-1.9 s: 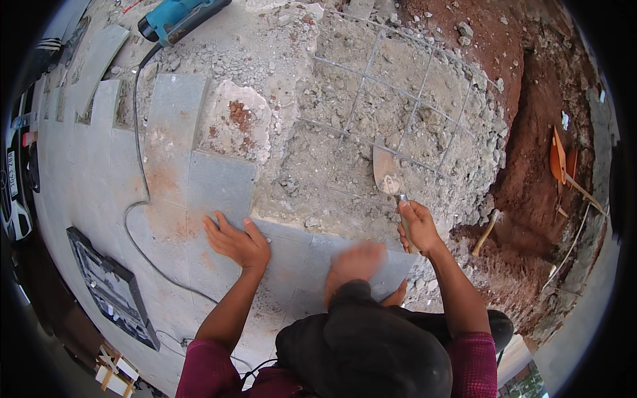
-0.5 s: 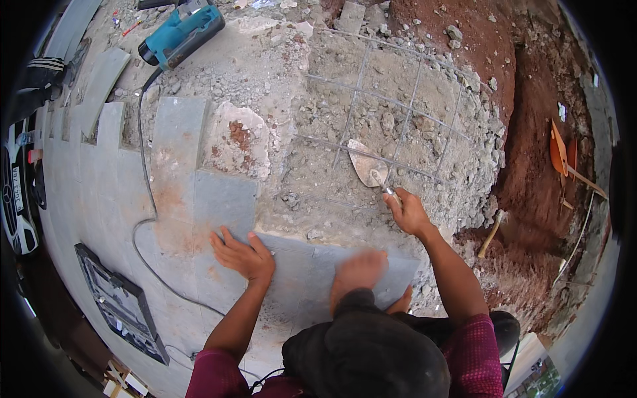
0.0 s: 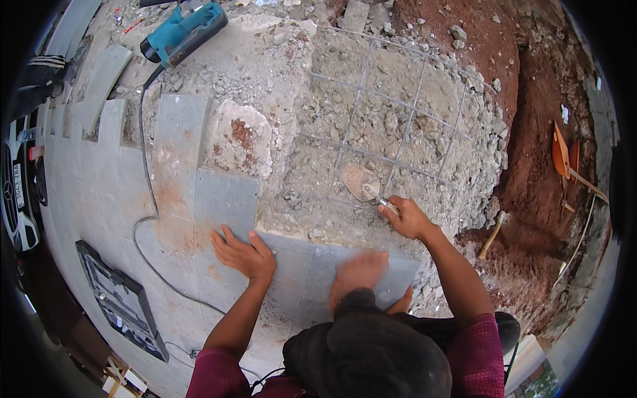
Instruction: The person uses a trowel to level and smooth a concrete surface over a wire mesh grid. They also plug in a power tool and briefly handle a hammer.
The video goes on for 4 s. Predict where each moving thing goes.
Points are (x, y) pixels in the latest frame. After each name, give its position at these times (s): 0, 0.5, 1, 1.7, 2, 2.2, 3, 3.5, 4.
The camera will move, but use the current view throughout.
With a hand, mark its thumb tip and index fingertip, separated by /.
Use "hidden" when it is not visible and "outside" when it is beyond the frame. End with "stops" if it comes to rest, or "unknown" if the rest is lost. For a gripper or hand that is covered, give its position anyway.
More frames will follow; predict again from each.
pointed steel trowel with wooden handle: (369, 190) (372, 191) (378, 201) (384, 194) (390, 134) (352, 133) (367, 115) (387, 125) (441, 167)
right hand: (381, 209)/(391, 212) (384, 212)/(393, 216) (388, 216)/(397, 220) (400, 223)/(411, 215) (402, 177)/(413, 166) (377, 152)/(387, 147) (380, 150)/(393, 143) (407, 149)/(417, 145) (449, 191)/(459, 186)

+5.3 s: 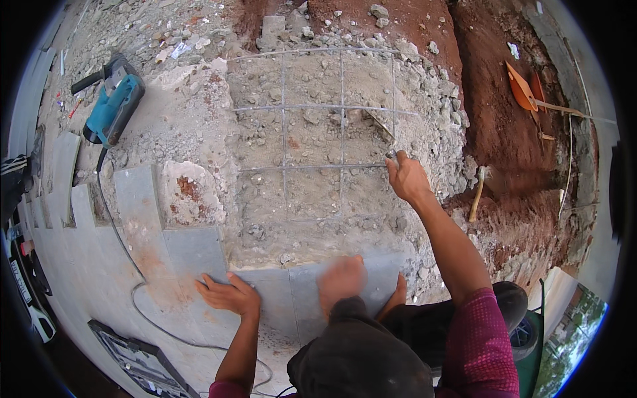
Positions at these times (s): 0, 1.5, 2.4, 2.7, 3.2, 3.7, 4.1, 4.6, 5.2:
pointed steel trowel with wooden handle: (386, 134) (385, 149) (363, 120) (383, 136) (333, 110) (408, 149) (382, 148) (421, 152) (431, 218)
left hand: (229, 275)/(203, 277) (228, 273)/(201, 275) (229, 275)/(203, 277) (231, 275)/(204, 277) (233, 274)/(205, 277) (229, 275)/(202, 278) (226, 273)/(200, 275) (225, 273)/(201, 272) (359, 224)/(356, 200)
right hand: (389, 162)/(399, 164) (389, 173)/(397, 181) (372, 144)/(383, 141) (383, 164)/(396, 163) (347, 134)/(361, 128) (401, 186)/(412, 181) (369, 167)/(370, 179) (423, 184)/(430, 183) (442, 247)/(448, 240)

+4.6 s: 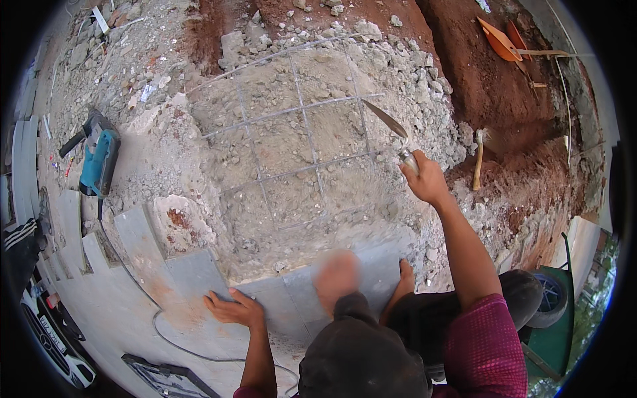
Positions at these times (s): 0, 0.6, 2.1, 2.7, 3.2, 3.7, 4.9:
pointed steel trowel with wooden handle: (397, 131) (424, 198) (393, 170) (399, 190) (363, 190) (350, 173) (366, 183)
left hand: (231, 288)/(210, 291) (351, 218)/(343, 195) (335, 177)/(323, 162) (324, 173)/(322, 165) (321, 176)/(323, 163) (322, 175)/(321, 157) (310, 239)/(306, 224)
right hand: (407, 164)/(416, 162) (442, 226)/(448, 216) (406, 188)/(403, 196) (416, 210)/(422, 212) (376, 201)/(384, 218) (361, 186)/(367, 198) (383, 212)/(389, 213)

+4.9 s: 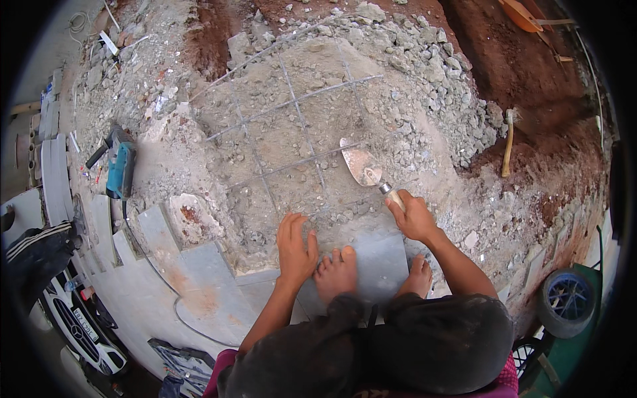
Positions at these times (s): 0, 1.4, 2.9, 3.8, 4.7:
pointed steel trowel with wooden handle: (368, 173) (400, 171) (370, 100) (330, 139) (286, 136)
left hand: (309, 233)/(304, 218) (312, 241)/(303, 235) (327, 233)/(319, 222) (325, 239)/(317, 236) (324, 242)/(317, 240)
right hand: (386, 204)/(396, 205) (416, 201)/(426, 202) (403, 117)/(408, 102) (348, 160)/(362, 147) (310, 143)/(321, 132)

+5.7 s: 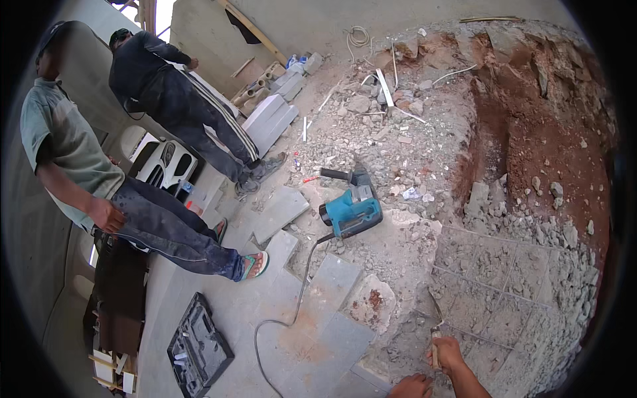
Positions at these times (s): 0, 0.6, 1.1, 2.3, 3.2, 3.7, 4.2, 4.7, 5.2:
pointed steel trowel with wooden handle: (437, 320) (424, 294) (429, 294) (469, 292) (463, 280) (483, 300) (437, 276) (440, 265) (445, 262)
left hand: (420, 368)/(415, 363) (420, 374)/(415, 370) (421, 375)/(417, 370) (424, 377)/(419, 370) (425, 378)/(420, 373) (382, 334)/(376, 321) (359, 314)/(348, 297) stops
right hand: (421, 318)/(417, 324) (417, 313)/(417, 319) (423, 316)/(423, 319) (477, 322)/(486, 310) (478, 290)/(486, 282) (499, 310)/(507, 298) (453, 274)/(462, 270) stops

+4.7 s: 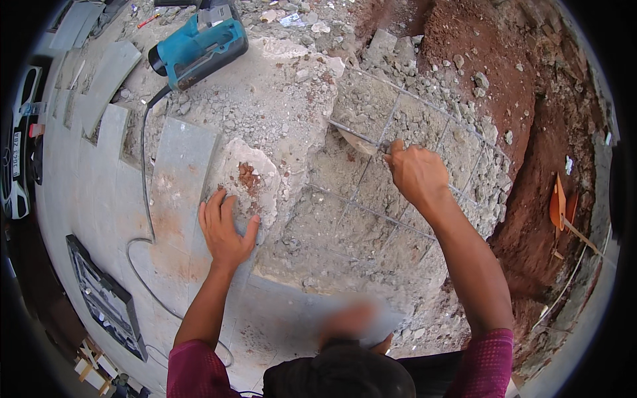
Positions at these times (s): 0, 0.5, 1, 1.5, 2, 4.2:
pointed steel trowel with wooden handle: (366, 147) (376, 146) (457, 158) (432, 161) (365, 235) (321, 268)
right hand: (389, 163)/(402, 161) (392, 161)/(407, 160) (472, 173)/(484, 173) (458, 180)/(470, 181) (378, 257)/(395, 250) (349, 272)/(355, 262)

